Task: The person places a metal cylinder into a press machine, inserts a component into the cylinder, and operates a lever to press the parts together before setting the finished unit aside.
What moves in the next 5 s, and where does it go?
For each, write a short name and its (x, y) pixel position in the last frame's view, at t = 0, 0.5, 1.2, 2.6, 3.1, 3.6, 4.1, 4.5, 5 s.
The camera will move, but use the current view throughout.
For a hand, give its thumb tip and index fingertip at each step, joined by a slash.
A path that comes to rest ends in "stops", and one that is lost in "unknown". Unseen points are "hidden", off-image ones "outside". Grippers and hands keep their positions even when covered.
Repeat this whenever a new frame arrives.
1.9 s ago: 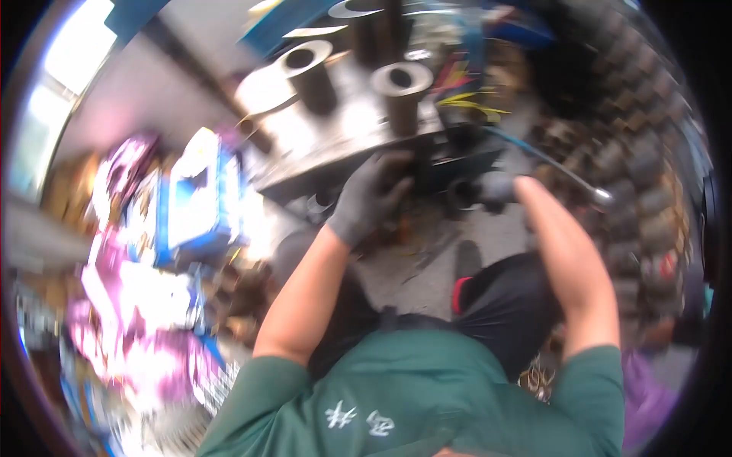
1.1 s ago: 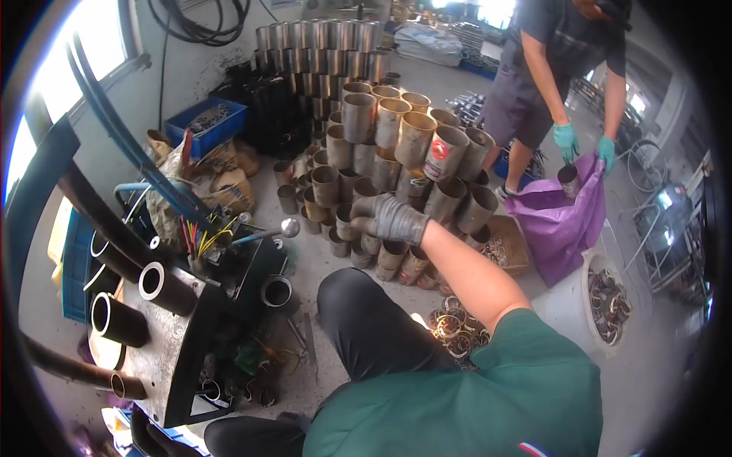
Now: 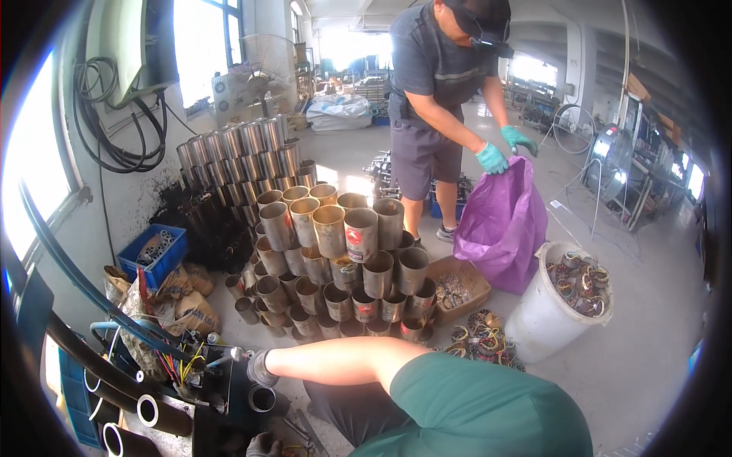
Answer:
steel motor casing with red label: outside outside outside outside outside hidden hidden hidden (95, 439)
copper-wound stator with wires: hidden hidden hidden hidden hidden outside hidden (115, 440) hidden
left hand: (275, 440)/(266, 430) (275, 443)/(266, 433) (277, 445)/(269, 437) outside outside unknown
right hand: (255, 371)/(255, 371) (255, 378)/(249, 378) (272, 381)/(274, 379) (275, 362)/(265, 363) (278, 368)/(268, 372) (277, 378)/(269, 381) (271, 402)/(262, 402) (265, 407)/(257, 410) (263, 414)/(255, 417)

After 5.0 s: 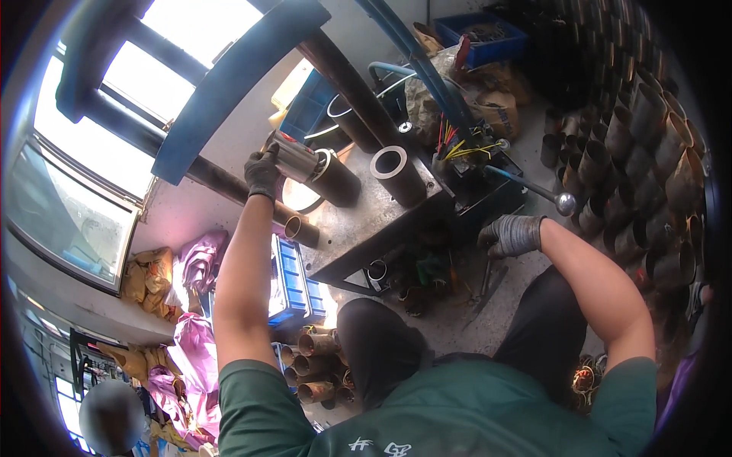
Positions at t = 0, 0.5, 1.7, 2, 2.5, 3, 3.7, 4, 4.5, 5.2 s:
steel motor casing with red label: (292, 157) (304, 149) (315, 151) (319, 155) (311, 155) stops
thick-walled steel pressing sleeve: (397, 175) (397, 175) (397, 175) (397, 175) (397, 171) (393, 186) (227, 138) (255, 127) (281, 130) (285, 134)
blue press lever with ball knob: (527, 184) (527, 184) (527, 184) (514, 178) (504, 131) (517, 126) (512, 159) (513, 162) hidden hidden
left hand: (274, 140)/(274, 152) (297, 143)/(288, 152) (313, 128)/(315, 117) (315, 125)/(308, 126) (418, 183)/(372, 169) (420, 179)/(393, 171) (262, 115)/(254, 111) (280, 104)/(267, 103) (296, 139)/(269, 134) (321, 213)/(307, 209)
right hand: (493, 254)/(482, 246) (497, 254)/(486, 246) (485, 279)/(471, 265) (530, 192)/(524, 172) (453, 70)/(457, 33) (492, 57)/(489, 47) (522, 129)/(526, 123) (512, 133)/(518, 131) (502, 171)/(497, 161) (465, 203)/(496, 197)

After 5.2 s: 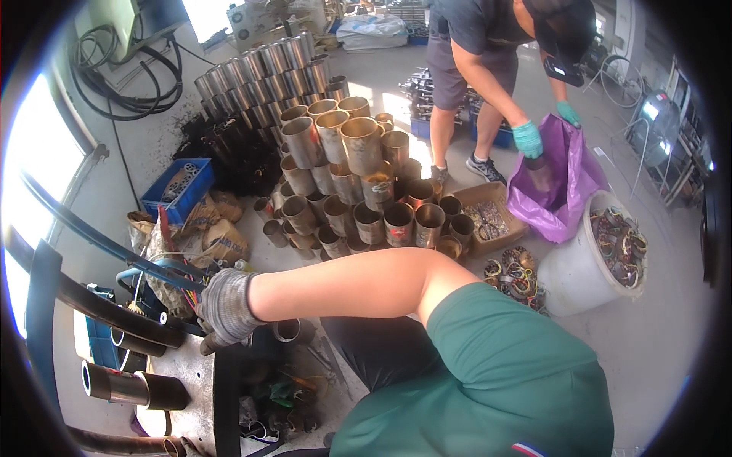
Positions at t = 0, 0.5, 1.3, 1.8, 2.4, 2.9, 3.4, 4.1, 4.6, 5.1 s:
small thin-walled metal tube: (178, 448) (106, 435) (72, 371) (75, 372) (75, 370) (80, 382) hidden hidden (98, 383) (92, 372)
blue press lever with ball knob: hidden hidden (245, 297) (267, 299) (267, 301) (260, 304) (256, 306) (253, 309) (182, 285) (199, 278)
left hand: (180, 427)/(170, 433) (114, 399)/(107, 399) (89, 359)/(83, 377) (88, 359)/(84, 374) (87, 358)/(84, 374) (85, 375)/(84, 382) unknown
right hand: (212, 347)/(230, 323) (239, 331)/(237, 325) (274, 332)/(281, 312) (302, 335)/(314, 320) (300, 338)/(315, 322) (291, 347)/(305, 333) (294, 346)/(299, 342) (285, 348)/(298, 336) (123, 281)/(142, 258) (146, 260)/(146, 250)

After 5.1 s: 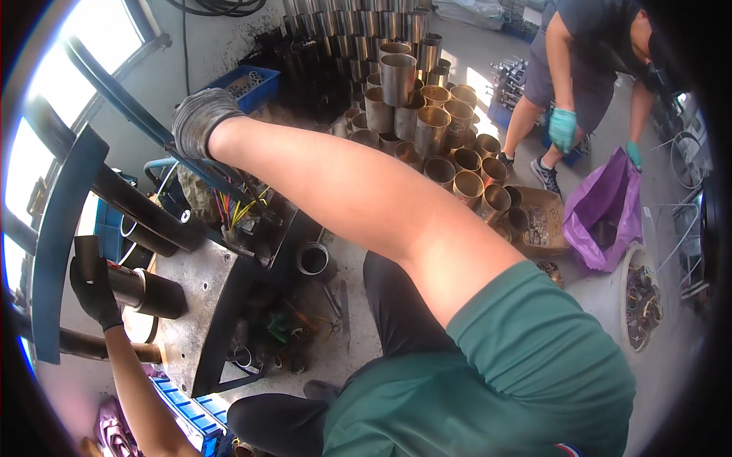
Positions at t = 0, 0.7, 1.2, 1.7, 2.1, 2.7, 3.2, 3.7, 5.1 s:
steel motor casing with red label: (125, 286) (125, 286) (125, 286) (114, 287) (119, 295) (208, 317) (229, 306) (249, 292) (530, 209)
small thin-walled metal tube: (88, 257) (167, 353) stops
blue press lever with ball knob: (247, 179) (274, 178) (289, 208) stops
left hand: (99, 258)/(82, 255) (174, 347)/(155, 345) (159, 325)/(136, 327) (122, 271)/(104, 271) (111, 306)/(116, 280) (186, 329)/(213, 295) (254, 304)/(198, 299) (277, 299)/(227, 280) (289, 334)/(282, 316)
right hand: (195, 142)/(197, 132) (250, 118)/(244, 118) (265, 293)/(232, 298) (281, 328)/(255, 336) (282, 322)/(263, 321) (295, 302)/(287, 297) (259, 267)/(252, 262) (264, 276)/(250, 266) (539, 215)/(541, 214)

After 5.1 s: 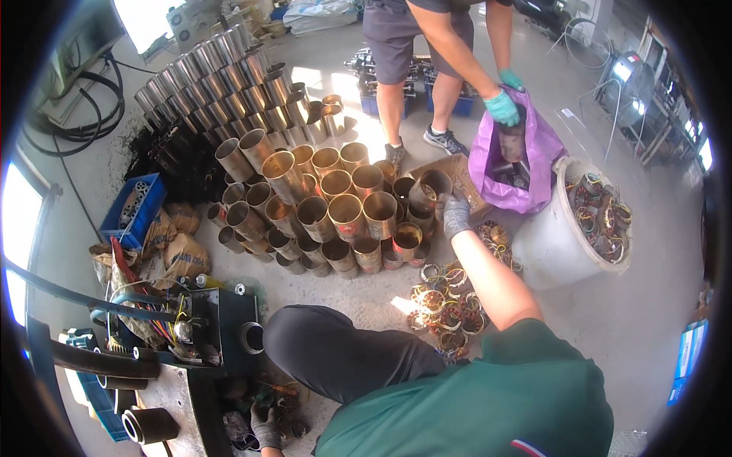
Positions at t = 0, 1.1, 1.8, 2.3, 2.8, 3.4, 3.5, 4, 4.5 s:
steel motor casing with red label: (429, 191) (411, 156) hidden hidden hidden hidden hidden hidden hidden
wide dark steel support sleeve: (153, 426) (153, 426) (153, 426) (153, 426) (153, 426) (153, 426) (153, 426) (160, 426) (163, 398)
left hand: (272, 410)/(258, 398) (289, 411)/(280, 402) (291, 402)/(282, 394) (295, 403)/(289, 395) (295, 398)/(286, 389) (189, 416)/(185, 413) (178, 426)/(178, 420) (164, 438)/(163, 430) (160, 423)/(159, 420)
right hand: (440, 193)/(442, 190) (405, 273)/(402, 269) (233, 362)/(230, 360) (236, 383)/(236, 373) (240, 370)/(239, 370) (238, 365)/(233, 363) (227, 376)/(218, 373) (147, 433)/(129, 423) (158, 405)/(135, 383)

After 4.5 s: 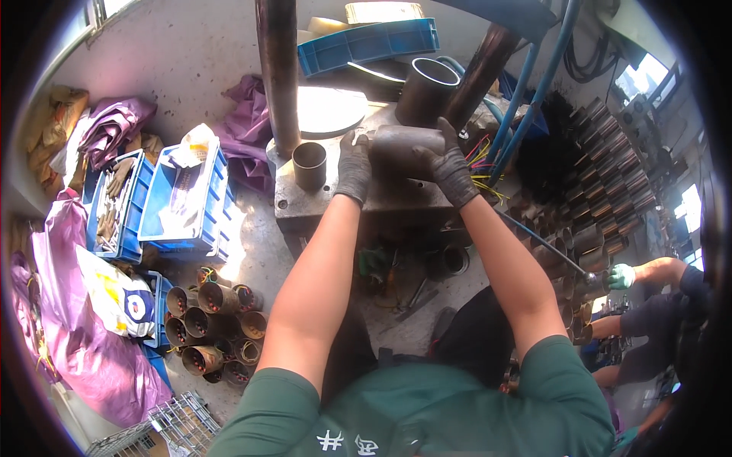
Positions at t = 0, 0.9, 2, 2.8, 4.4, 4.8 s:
thick-walled steel pressing sleeve: hidden hidden (467, 185) (441, 158) hidden hidden
wide dark steel support sleeve: (406, 152) (415, 169) (405, 142) (383, 130) hidden hidden
copper-wound stator with wires: hidden hidden (343, 186) (344, 184) (479, 276) (526, 309)
left hand: (366, 135)/(357, 131) (368, 194)/(371, 180) (401, 139)/(386, 117) (344, 202)/(345, 185) (466, 272)/(480, 257) (427, 254)/(434, 250)
right hand: (414, 152)/(432, 122) (448, 164)/(456, 157) (482, 183)/(495, 164) (459, 181)/(461, 166) (479, 267)/(469, 263) (527, 310)/(529, 304)

